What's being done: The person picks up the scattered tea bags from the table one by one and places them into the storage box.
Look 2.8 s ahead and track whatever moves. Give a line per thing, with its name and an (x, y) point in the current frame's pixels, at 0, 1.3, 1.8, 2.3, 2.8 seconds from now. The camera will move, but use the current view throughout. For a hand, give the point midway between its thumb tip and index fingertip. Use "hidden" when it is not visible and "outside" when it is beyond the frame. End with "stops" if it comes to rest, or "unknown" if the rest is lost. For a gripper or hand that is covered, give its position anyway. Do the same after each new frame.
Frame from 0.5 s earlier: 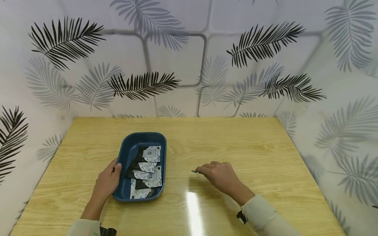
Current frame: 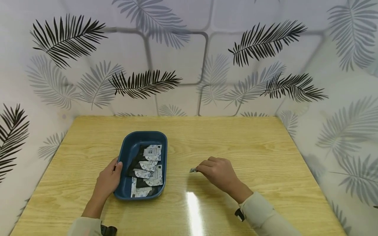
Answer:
green and black patterned tea bag: (194, 170) (182, 159) (169, 163) (155, 170) (144, 176)
right hand: (197, 166) (184, 161) (174, 161) (163, 166) (153, 168)

